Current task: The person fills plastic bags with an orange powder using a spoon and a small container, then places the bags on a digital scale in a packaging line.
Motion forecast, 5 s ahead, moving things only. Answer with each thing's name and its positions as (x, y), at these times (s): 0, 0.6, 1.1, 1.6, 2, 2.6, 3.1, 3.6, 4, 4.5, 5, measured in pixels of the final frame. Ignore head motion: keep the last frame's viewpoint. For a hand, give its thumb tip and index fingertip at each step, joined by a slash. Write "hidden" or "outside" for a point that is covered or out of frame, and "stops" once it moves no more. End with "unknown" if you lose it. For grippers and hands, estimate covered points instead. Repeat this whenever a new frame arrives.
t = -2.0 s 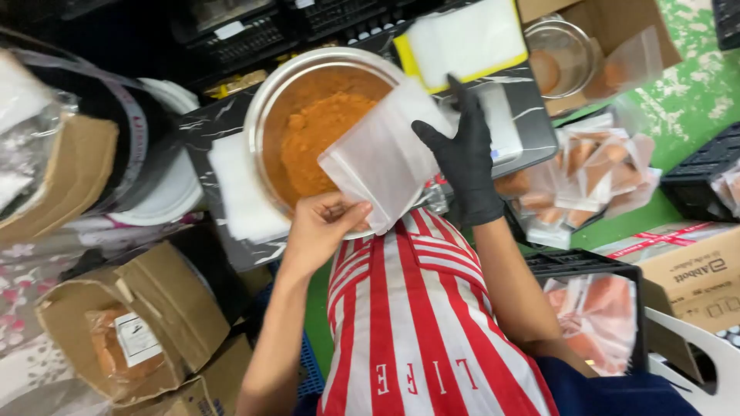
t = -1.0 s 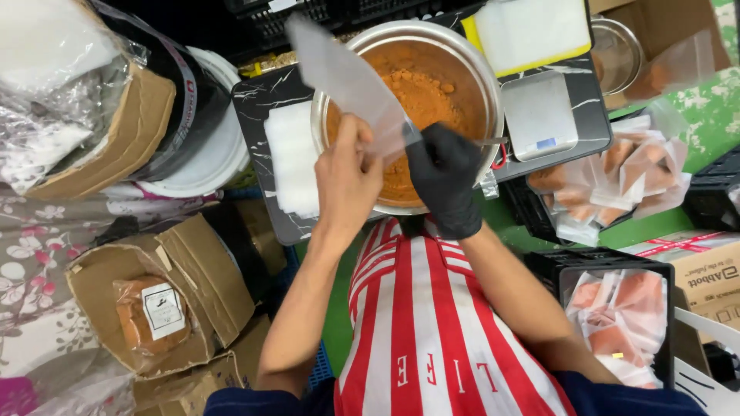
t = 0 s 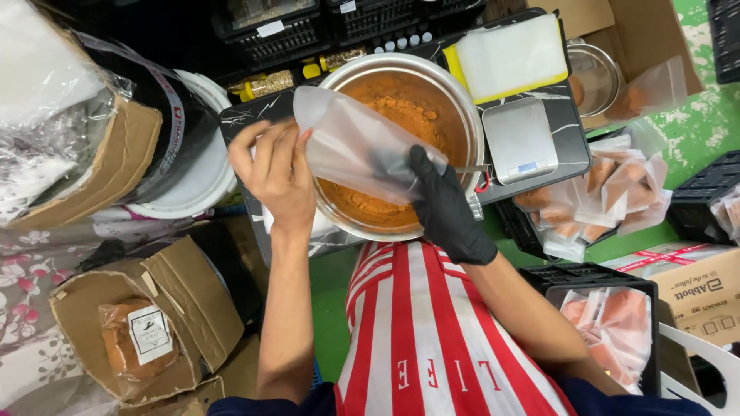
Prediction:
translucent plastic bag: (364, 144) (377, 155) (374, 243) (367, 261) (351, 259) (320, 240) (300, 259) (309, 252) stops
metal spoon: (465, 169) (465, 169) (465, 169) (465, 169) (465, 169) (421, 172) (368, 131) (372, 131) (370, 132) (358, 148) (362, 148)
left hand: (310, 126)/(300, 126) (329, 139)/(318, 149) (340, 199)/(383, 160) (391, 267)/(417, 214) (388, 267)/(403, 216) (284, 220)/(301, 180) (249, 244)/(263, 224) (263, 228)/(270, 223) (267, 224)/(275, 219) stops
right hand: (408, 136)/(411, 154) (411, 139)/(418, 165) (395, 244)/(388, 236) (387, 260)/(411, 250) (373, 249)/(380, 236) (438, 177)/(431, 173) (386, 136)/(380, 132) (390, 135)/(383, 128) (390, 138)/(380, 131) (376, 149)/(370, 145) (380, 152)/(377, 148)

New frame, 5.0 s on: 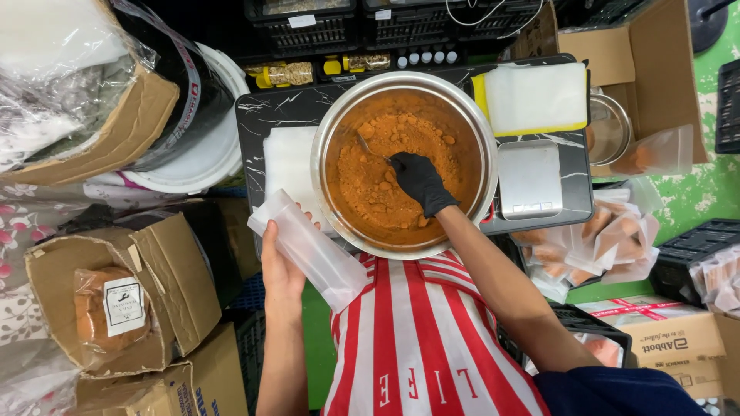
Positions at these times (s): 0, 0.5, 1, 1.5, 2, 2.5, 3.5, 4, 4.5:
translucent plastic bag: (309, 251) (308, 250) (311, 250) (312, 256) (310, 271) (304, 292) (312, 275) stops
metal spoon: (377, 155) (381, 146) (387, 143) (383, 140) (382, 139) (396, 157) (388, 141) stops
left hand: (271, 217)/(279, 213) (271, 217)/(279, 213) (275, 216)/(286, 210) (273, 221)/(288, 213) (272, 239)/(286, 232) (263, 261)/(275, 257) (271, 247)/(284, 238) (277, 245)/(292, 230) (272, 243)/(288, 228)
right hand: (392, 161)/(389, 156) (396, 159)/(395, 155) (404, 155)/(402, 149) (398, 151)/(393, 141) (400, 149)/(392, 140) (407, 169)/(404, 157) (409, 148)/(401, 140) stops

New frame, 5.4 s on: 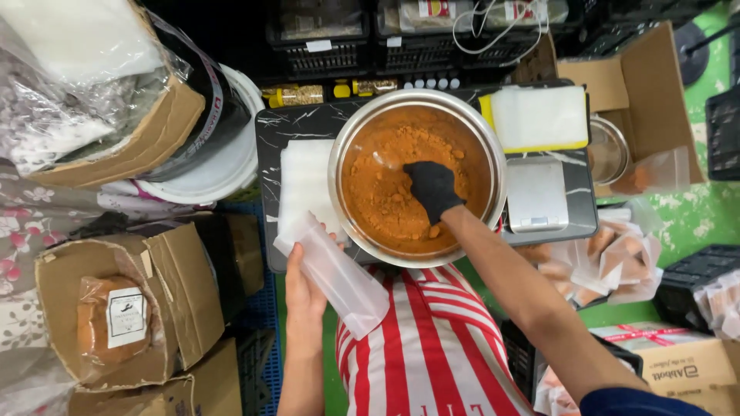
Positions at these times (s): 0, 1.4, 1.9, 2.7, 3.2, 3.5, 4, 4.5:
translucent plastic bag: (333, 275) (343, 266) (345, 260) (348, 249) (352, 236) (348, 205) (302, 173) (348, 159)
metal spoon: (391, 166) (472, 199) (423, 231) (422, 199) (446, 180) (448, 181) (432, 180) (469, 179)
left hand: (299, 242)/(313, 230) (309, 224)/(330, 214) (308, 222)/(329, 209) (313, 215)/(328, 200) (318, 197)/(332, 195) (313, 164)/(330, 161) (274, 151)/(259, 130) (371, 172)/(329, 111)
right hand: (416, 180)/(410, 173) (476, 210)/(469, 200) (418, 247)/(409, 228) (458, 186)/(449, 189) (480, 174)/(465, 174) (452, 173)/(445, 171) (437, 173)/(427, 171) (490, 165)/(472, 168)

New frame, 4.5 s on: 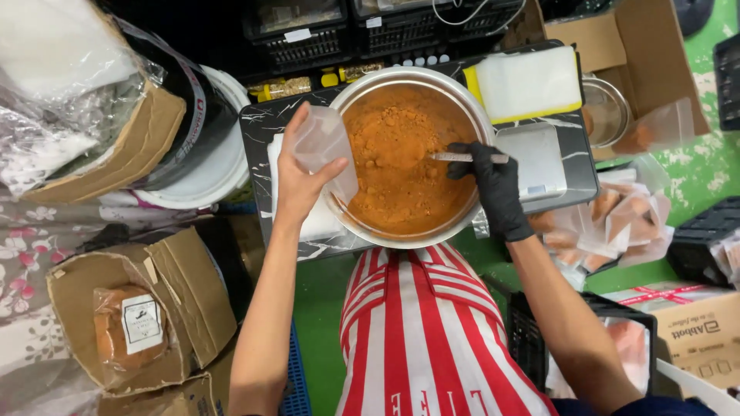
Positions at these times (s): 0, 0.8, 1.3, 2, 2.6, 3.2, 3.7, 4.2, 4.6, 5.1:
translucent plastic bag: (325, 150) (418, 159) (377, 162) (340, 161) (390, 157) (412, 146) (334, 146) (321, 151) (368, 147) (407, 147)
metal spoon: (453, 157) (446, 175) (478, 141) (445, 159) (512, 150) (494, 146) (445, 160) (446, 157) (482, 143) (478, 149)
left hand: (349, 161)/(301, 103) (438, 192)/(416, 127) (402, 170)/(357, 123) (369, 172)/(316, 122) (416, 183)/(379, 125) (437, 169)/(399, 113) (369, 160)/(308, 112) (354, 167)/(293, 119) (395, 169)/(351, 113) (432, 173)/(405, 113)
right hand: (472, 141)/(455, 146) (438, 176)/(432, 165) (493, 133)/(486, 132) (454, 148)/(441, 149) (551, 120)/(531, 126) (515, 149)/(511, 143) (453, 151)/(443, 152) (464, 148)/(448, 145) (524, 134)/(501, 134) (511, 140)/(482, 140)

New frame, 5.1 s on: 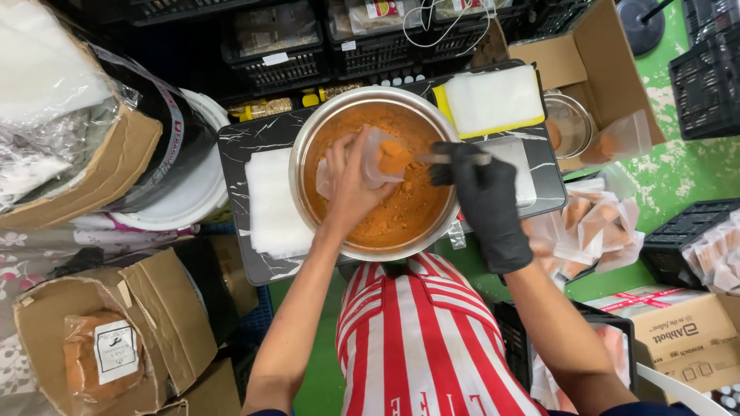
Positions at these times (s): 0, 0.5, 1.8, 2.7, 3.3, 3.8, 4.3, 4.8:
translucent plastic bag: (372, 159) (367, 155) (330, 152) (279, 166) (345, 159) (357, 153) (296, 149) (294, 154)
metal spoon: (431, 158) (431, 144) (437, 167) (415, 161) (438, 131) (413, 132) (406, 162) (418, 165)
left hand: (398, 183)/(368, 127) (391, 172)/(350, 125) (362, 167)/(306, 115) (308, 174)/(246, 132) (374, 184)/(333, 132) (386, 173)/(343, 132) (328, 148)/(264, 121) (322, 153)/(264, 128)
right hand: (460, 148)/(435, 150) (462, 159)/(452, 156) (447, 153)/(447, 166) (433, 147)/(413, 153) (486, 100)/(461, 117) (432, 130)/(428, 142) (417, 154)/(399, 155) (426, 152)/(419, 157)

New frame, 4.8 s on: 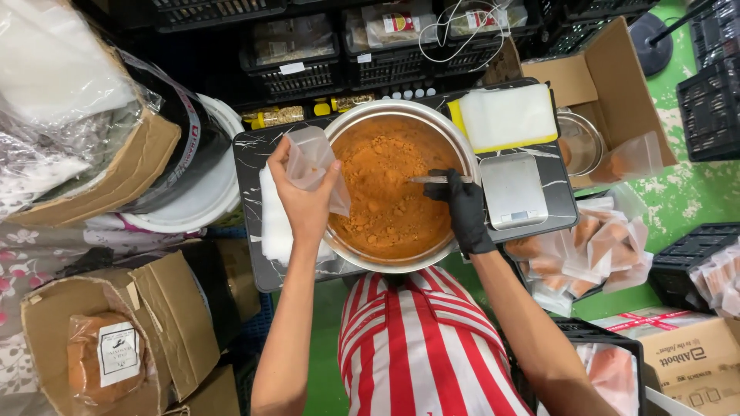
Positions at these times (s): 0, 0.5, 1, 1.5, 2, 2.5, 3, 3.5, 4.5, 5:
translucent plastic bag: (314, 165) (363, 166) (397, 167) (356, 181) (323, 189) (331, 183) (353, 182) (397, 180) (384, 178) (373, 183)
metal spoon: (432, 179) (478, 155) (424, 177) (472, 152) (415, 203) (432, 197) (466, 174) (420, 186) (450, 160) (468, 174)
left hand: (342, 165)/(286, 138) (387, 180)/(346, 145) (413, 186)/(382, 139) (384, 187)/(336, 158) (354, 190)/(297, 165) (358, 185)/(302, 159) (378, 191)/(331, 161) (420, 197)/(382, 155) (410, 186)/(365, 151) (396, 188)/(359, 159)
right hand: (441, 167)/(434, 171) (529, 140)/(503, 144) (423, 180)/(422, 173) (513, 152)/(488, 147) (425, 193)/(412, 196) (449, 189)/(435, 189) (509, 162)/(482, 164) (422, 190)/(414, 187) (481, 164)/(467, 171) (499, 172)/(477, 173)

